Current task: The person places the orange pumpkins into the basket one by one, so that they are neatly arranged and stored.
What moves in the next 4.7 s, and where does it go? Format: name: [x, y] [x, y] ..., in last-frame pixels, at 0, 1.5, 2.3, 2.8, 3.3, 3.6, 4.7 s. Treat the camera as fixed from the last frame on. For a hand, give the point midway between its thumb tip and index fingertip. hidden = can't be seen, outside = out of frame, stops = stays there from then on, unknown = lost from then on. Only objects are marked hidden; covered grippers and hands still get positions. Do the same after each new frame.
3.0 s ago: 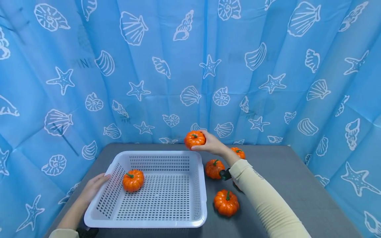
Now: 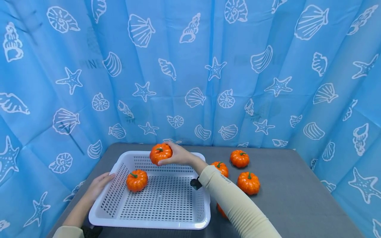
small orange pumpkin: [161, 154] [157, 172] [155, 178] stops
right hand: [163, 153] [158, 175] [157, 180] [157, 181] stops

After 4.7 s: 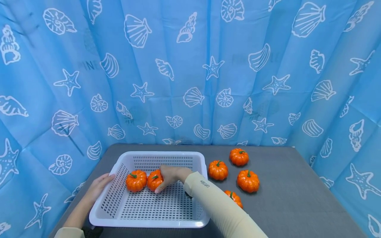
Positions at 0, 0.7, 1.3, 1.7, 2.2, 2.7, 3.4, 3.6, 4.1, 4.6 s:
right hand: [160, 182] [162, 172] [174, 147] [198, 137] [234, 143] [248, 158] [251, 175] [251, 176] [250, 179] [249, 180]

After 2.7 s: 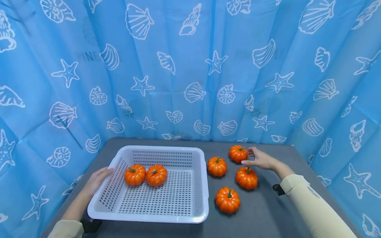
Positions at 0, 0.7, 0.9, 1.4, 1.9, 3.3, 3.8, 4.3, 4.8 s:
small orange pumpkin: [246, 178] [246, 178] [246, 178] [246, 178] [245, 178] [216, 154] [204, 152] [193, 155] [187, 158]
right hand: [248, 156] [251, 173] [250, 174] [250, 177] [248, 177] [218, 155] [206, 153] [195, 155] [189, 160]

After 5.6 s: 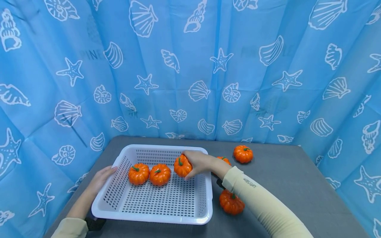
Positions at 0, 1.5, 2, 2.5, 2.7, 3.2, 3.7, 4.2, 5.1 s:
small orange pumpkin: [183, 166] [180, 173] stops
right hand: [186, 168] [183, 174] [185, 175] [187, 173] [189, 172] [190, 158] [209, 139] [240, 135] [249, 152]

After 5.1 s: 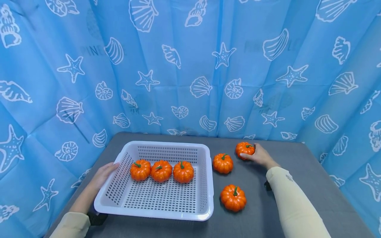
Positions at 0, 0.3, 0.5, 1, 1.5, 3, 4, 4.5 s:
small orange pumpkin: [245, 151] [245, 150] [245, 150] [245, 150] [245, 146] [198, 123] [163, 140] [142, 158]
right hand: [251, 149] [248, 150] [248, 150] [248, 150] [249, 145] [200, 123] [164, 140] [144, 159]

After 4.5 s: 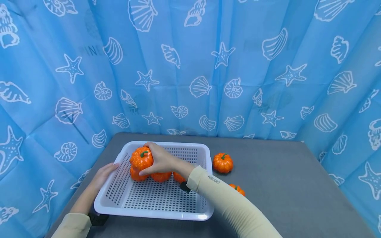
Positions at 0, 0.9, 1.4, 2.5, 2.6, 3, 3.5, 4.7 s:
small orange pumpkin: [142, 159] [131, 185] [130, 191] [130, 196] stops
right hand: [144, 159] [134, 184] [132, 191] [132, 195] [133, 194] [134, 193] [132, 192] [153, 153]

